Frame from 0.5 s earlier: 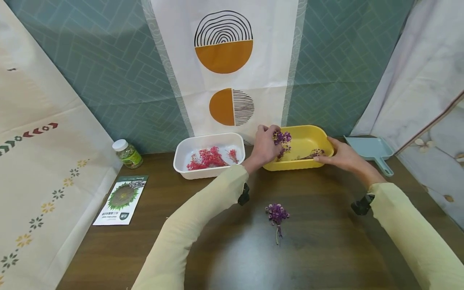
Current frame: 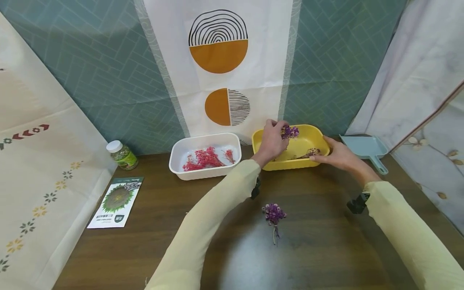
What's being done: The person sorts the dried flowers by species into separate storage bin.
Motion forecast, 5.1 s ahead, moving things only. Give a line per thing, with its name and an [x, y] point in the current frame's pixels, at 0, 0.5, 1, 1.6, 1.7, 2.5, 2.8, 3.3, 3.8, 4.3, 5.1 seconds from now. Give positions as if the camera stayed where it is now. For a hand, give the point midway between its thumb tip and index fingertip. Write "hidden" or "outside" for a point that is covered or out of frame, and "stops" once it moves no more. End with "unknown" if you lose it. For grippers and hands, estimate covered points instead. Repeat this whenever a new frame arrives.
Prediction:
purple dried flower bunch: [289, 131] [295, 135] [295, 150] stops
left hand: [286, 132] [292, 134] [297, 137] [293, 145] [291, 151] [271, 200] [271, 208] [272, 212] [275, 211] [277, 211] [274, 214]

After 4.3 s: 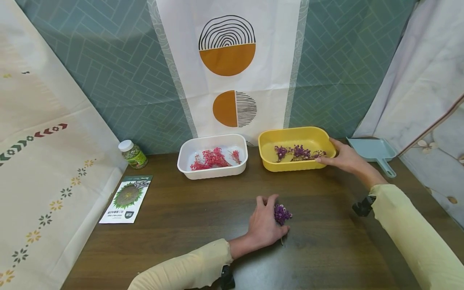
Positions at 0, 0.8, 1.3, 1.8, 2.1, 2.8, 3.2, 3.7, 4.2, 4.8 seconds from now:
purple dried flower bunch: [281, 214] [280, 212] [279, 212] [280, 202] [279, 188] [281, 155] [282, 142] [281, 135] [279, 135] [275, 143]
left hand: [282, 211] [279, 214] [278, 214] [278, 202] [279, 187] [281, 156] [280, 141] [277, 136] stops

